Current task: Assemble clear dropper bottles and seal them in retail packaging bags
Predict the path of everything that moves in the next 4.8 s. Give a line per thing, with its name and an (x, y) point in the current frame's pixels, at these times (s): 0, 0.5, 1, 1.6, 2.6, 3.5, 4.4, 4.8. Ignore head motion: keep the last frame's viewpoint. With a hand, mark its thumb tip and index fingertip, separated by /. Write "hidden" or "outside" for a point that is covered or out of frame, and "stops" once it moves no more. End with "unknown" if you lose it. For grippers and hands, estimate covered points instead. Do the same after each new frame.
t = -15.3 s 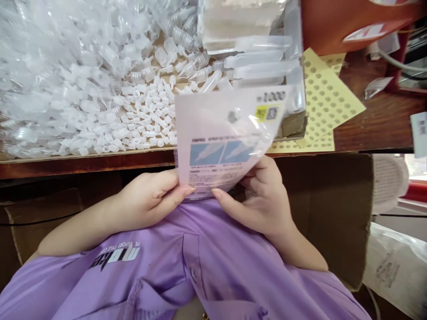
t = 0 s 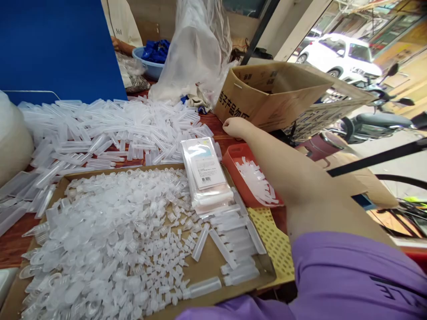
cardboard box with black Chinese lettering: (270, 96) (250, 113) stops
clear dropper bottle body: (203, 287) (203, 287) (203, 287) (189, 284) (198, 269) (168, 295) (147, 287) (163, 311)
clear dropper bottle body: hidden hidden hidden hidden hidden (150, 301) (134, 299) (147, 309)
right hand: (219, 132)/(222, 128) (285, 187)/(281, 186) (281, 264)/(273, 257) (194, 284)/(197, 288) (200, 265)/(198, 241) (162, 268)/(163, 260) (189, 282)/(188, 281) (187, 281)/(174, 284)

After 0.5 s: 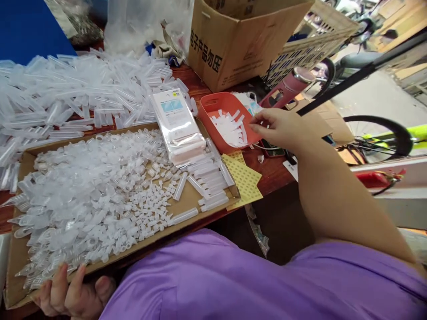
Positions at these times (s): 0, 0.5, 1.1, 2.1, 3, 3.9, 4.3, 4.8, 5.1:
clear dropper bottle body: (183, 216) (183, 216) (173, 217) (174, 202) (151, 222) (133, 221) (147, 231) stops
clear dropper bottle body: hidden hidden hidden hidden (134, 226) (121, 229) (132, 231) (138, 237) (137, 239)
small white dropper nozzle: hidden hidden hidden hidden hidden hidden (155, 209) (157, 221) (153, 222)
right hand: (251, 127)/(248, 127) (243, 186)/(238, 184) (175, 214)/(179, 217) (174, 197)/(172, 181) (141, 204)/(145, 202) (173, 216)/(174, 216) (160, 206)/(153, 213) (161, 216)/(156, 213) (158, 220)/(149, 219)

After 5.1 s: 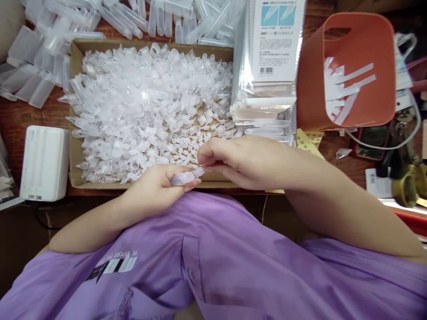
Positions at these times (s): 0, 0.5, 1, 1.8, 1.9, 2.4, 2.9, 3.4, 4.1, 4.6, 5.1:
clear dropper bottle body: (191, 176) (173, 160) (182, 165) (193, 177) (192, 177) (166, 165) (165, 164) (177, 176) (186, 181) (179, 183) (178, 186)
clear dropper bottle body: (180, 180) (154, 152) (166, 164) (185, 179) (184, 178) (153, 164) (151, 163) (166, 172) hidden hidden hidden
small white dropper nozzle: (200, 171) (177, 135) (191, 158) (180, 158) (179, 158) (173, 159) (173, 158) hidden hidden hidden hidden
small white dropper nozzle: hidden hidden (223, 153) (195, 171) (193, 171) (162, 152) (160, 152) hidden hidden hidden hidden
clear pointed bottle cap: hidden hidden hidden hidden hidden (202, 117) (199, 124) (190, 172) (200, 178) (195, 179) (188, 183)
left hand: (201, 180)/(188, 193) (189, 148)/(190, 150) (195, 168)/(186, 185) (205, 182)/(189, 194) (205, 182)/(186, 196) (179, 168)/(164, 189) (176, 170)/(163, 178) (188, 186)/(177, 185) (191, 187)/(172, 189) (182, 183)/(181, 180) (169, 180)/(176, 171)
right hand: (208, 170)/(195, 165) (228, 158)/(225, 162) (215, 156)/(217, 156) (201, 171)/(194, 167) (197, 172)/(192, 169) (205, 117)/(204, 117) (195, 133)/(194, 127) (185, 173)/(191, 176) (193, 182)/(199, 182) (191, 184)/(184, 176) (175, 170)/(194, 186)

